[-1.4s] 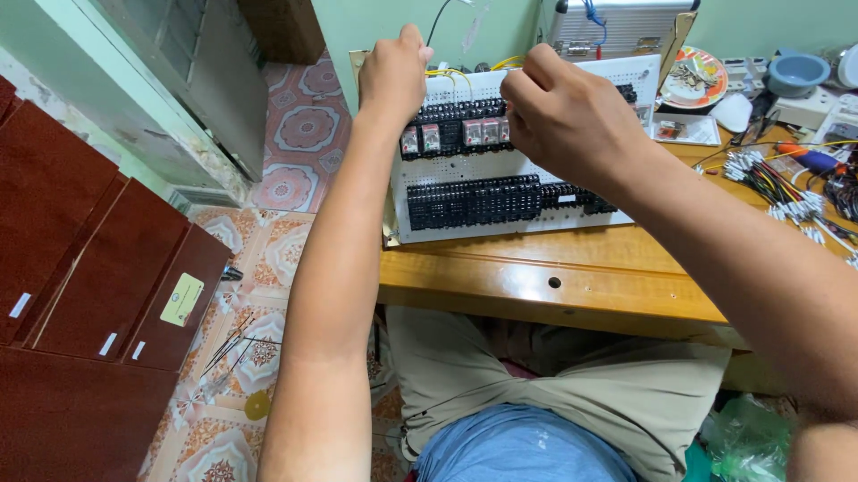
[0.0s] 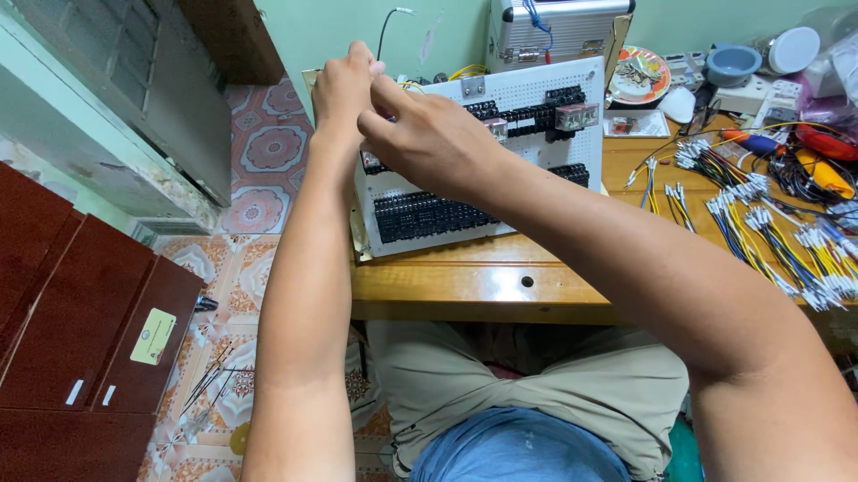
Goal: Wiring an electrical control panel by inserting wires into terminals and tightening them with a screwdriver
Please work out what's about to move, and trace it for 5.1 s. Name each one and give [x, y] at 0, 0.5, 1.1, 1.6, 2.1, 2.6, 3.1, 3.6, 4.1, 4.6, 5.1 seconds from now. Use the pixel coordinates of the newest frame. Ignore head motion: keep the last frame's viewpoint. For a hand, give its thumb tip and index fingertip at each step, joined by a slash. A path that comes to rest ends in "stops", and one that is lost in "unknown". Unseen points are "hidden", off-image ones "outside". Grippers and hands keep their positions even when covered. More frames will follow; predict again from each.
short black wire with white ends: [381, 39] [376, 36] [373, 26] [373, 25] [374, 25] [374, 24] [374, 25] [346, 15] [562, 224] [562, 246] [561, 246]
screwdriver with orange and blue handle: hidden hidden hidden hidden hidden hidden hidden [572, 112] [611, 212] [621, 220] [625, 221]
left hand: [378, 67]/[363, 68] [372, 65]/[362, 72] [374, 56]/[358, 60] [373, 55]/[357, 60] [370, 56]/[357, 60] [373, 54]/[358, 60] [372, 56]/[356, 60] [355, 38]/[351, 54] [555, 237]/[549, 242] [544, 262]/[549, 258] [535, 259]/[546, 254]
right hand: [380, 131]/[387, 126] [374, 137]/[362, 138] [387, 134]/[369, 120] [387, 127]/[365, 93] [364, 132]/[370, 105] [390, 113]/[371, 100] [379, 131]/[373, 107] [612, 133]/[613, 138] [585, 231]/[574, 213] [591, 223]/[592, 227] [591, 225]/[591, 224]

